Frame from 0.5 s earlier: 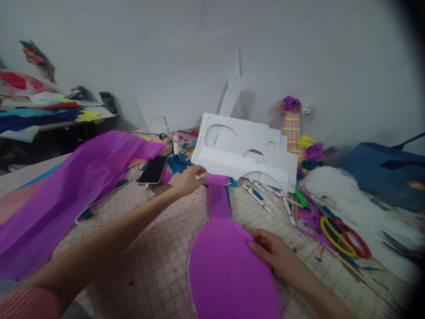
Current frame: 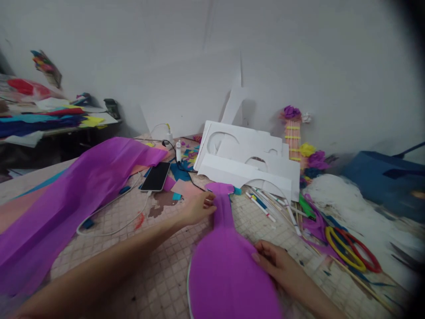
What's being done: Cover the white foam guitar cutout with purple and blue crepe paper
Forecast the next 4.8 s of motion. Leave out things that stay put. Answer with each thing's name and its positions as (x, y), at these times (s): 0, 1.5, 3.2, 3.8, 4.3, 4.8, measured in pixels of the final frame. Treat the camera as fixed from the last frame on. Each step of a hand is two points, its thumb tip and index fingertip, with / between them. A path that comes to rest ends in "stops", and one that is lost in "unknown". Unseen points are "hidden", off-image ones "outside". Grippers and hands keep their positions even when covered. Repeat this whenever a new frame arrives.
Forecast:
guitar-shaped purple crepe paper: (229, 259) (224, 255) (219, 184) (219, 184) (219, 184) (230, 259)
white foam guitar cutout with blue neck: (227, 259) (216, 255) (230, 269) stops
left hand: (214, 208)/(217, 199) (214, 211)/(218, 202) (184, 205)/(188, 202) (185, 204)/(188, 203) (197, 202)/(201, 201) (216, 214)/(215, 206)
right hand: (251, 254)/(255, 262) (228, 213)/(234, 222) (175, 157)/(178, 154) (180, 153)/(183, 153) (244, 200)/(246, 208) (233, 204)/(235, 200)

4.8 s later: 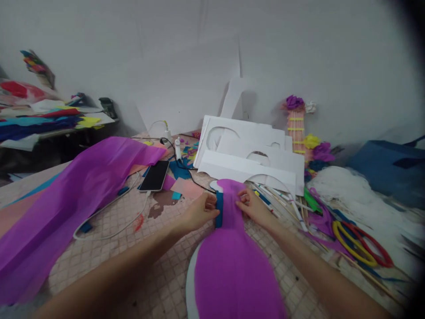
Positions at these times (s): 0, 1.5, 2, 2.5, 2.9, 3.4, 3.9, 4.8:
guitar-shaped purple crepe paper: (234, 259) (236, 275) (236, 275) (236, 275) (236, 275) (236, 275) (232, 271) (226, 264)
left hand: (218, 212)/(217, 204) (239, 275)/(249, 276) unknown
right hand: (236, 201)/(237, 197) (246, 219)/(245, 219) (246, 219)/(246, 220) (248, 221)/(246, 221) (245, 224)/(241, 222) (242, 231)/(231, 223) (238, 234)/(228, 223) (239, 223)/(232, 211)

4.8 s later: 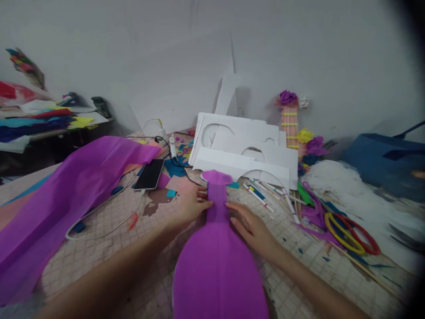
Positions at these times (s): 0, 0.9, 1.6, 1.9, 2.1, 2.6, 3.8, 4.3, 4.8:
guitar-shaped purple crepe paper: (218, 257) (205, 259) (216, 271) (219, 273) (219, 274) (221, 284) (217, 296) (217, 295) (217, 282)
white foam guitar cutout with blue neck: (218, 257) (204, 258) (219, 274) (223, 275) (223, 277) (219, 297) stops
left hand: (213, 201)/(210, 191) (209, 201)/(205, 188) (227, 211)/(223, 197) (236, 219)/(231, 204) (238, 219)/(231, 204) (208, 224)/(209, 219) (200, 261)/(200, 245) (198, 255)/(200, 243) (199, 250)/(205, 240)
right hand: (232, 218)/(226, 206) (225, 181)/(221, 182) (260, 206)/(255, 204) (273, 212)/(267, 213) (275, 216)/(268, 216) (263, 233)/(254, 226) (237, 271)/(228, 248) (239, 270)/(229, 246) (249, 243)/(244, 227)

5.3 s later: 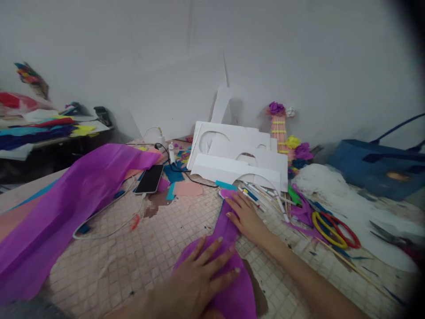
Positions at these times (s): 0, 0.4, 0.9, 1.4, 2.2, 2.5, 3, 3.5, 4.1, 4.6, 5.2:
guitar-shaped purple crepe paper: (232, 270) (232, 270) (232, 270) (232, 270) (232, 270) (232, 270) (232, 270) (232, 270) (232, 270) (215, 272) (243, 277)
white foam guitar cutout with blue neck: (232, 270) (232, 270) (232, 270) (232, 270) (232, 270) (232, 270) (232, 270) (232, 270) (232, 270) (215, 272) (242, 277)
left hand: outside/(242, 272) (214, 302)/(239, 275) outside/(239, 275) outside/(238, 274) (215, 306)/(228, 261) outside/(231, 275) outside/(231, 277) outside/(231, 276) (216, 300)/(231, 259) (197, 250)/(207, 232) (218, 271)/(227, 248)
right hand: (228, 213)/(225, 200) (222, 213)/(219, 201) (222, 212)/(220, 201) (223, 211)/(220, 198) (242, 202)/(238, 192) (237, 208)/(232, 198) (238, 209)/(233, 199) (239, 208)/(233, 198) (246, 197)/(241, 191) (233, 209)/(237, 220) (229, 210)/(232, 214)

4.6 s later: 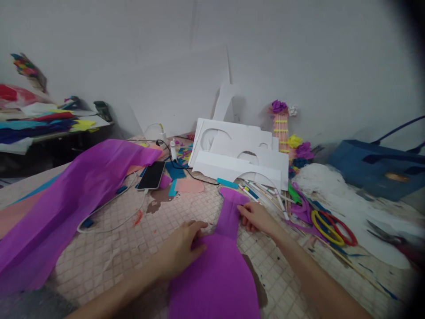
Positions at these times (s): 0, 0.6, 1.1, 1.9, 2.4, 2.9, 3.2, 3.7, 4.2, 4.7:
guitar-shaped purple crepe paper: (216, 266) (243, 273) (252, 275) (265, 247) (258, 236) (256, 233) (259, 234) (263, 236) (265, 237) (268, 240)
white foam guitar cutout with blue neck: (216, 266) (242, 273) (250, 275) (264, 246) (253, 232) (256, 230) stops
left hand: (199, 245)/(208, 228) (220, 265)/(228, 243) unknown
right hand: (234, 206)/(238, 217) (231, 207)/(233, 211) (221, 240)/(218, 211) (226, 242)/(217, 222) (214, 232)/(205, 219) (218, 236)/(209, 223) (222, 241)/(211, 226) (229, 249)/(216, 228) (233, 252)/(219, 228) (234, 255)/(222, 230)

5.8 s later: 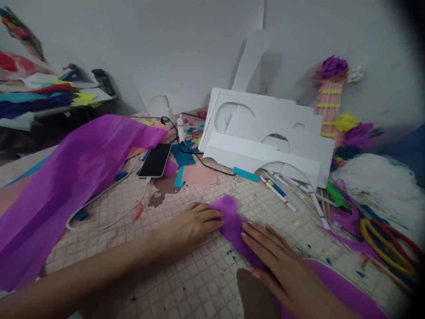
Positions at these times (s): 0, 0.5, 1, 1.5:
guitar-shaped purple crepe paper: (322, 279) (315, 284) (314, 279) (314, 278)
left hand: (214, 234)/(227, 228) (211, 218)/(223, 210) (213, 207)/(218, 199) (218, 215)/(224, 203)
right hand: (254, 266)/(241, 236) (235, 245)/(225, 230) stops

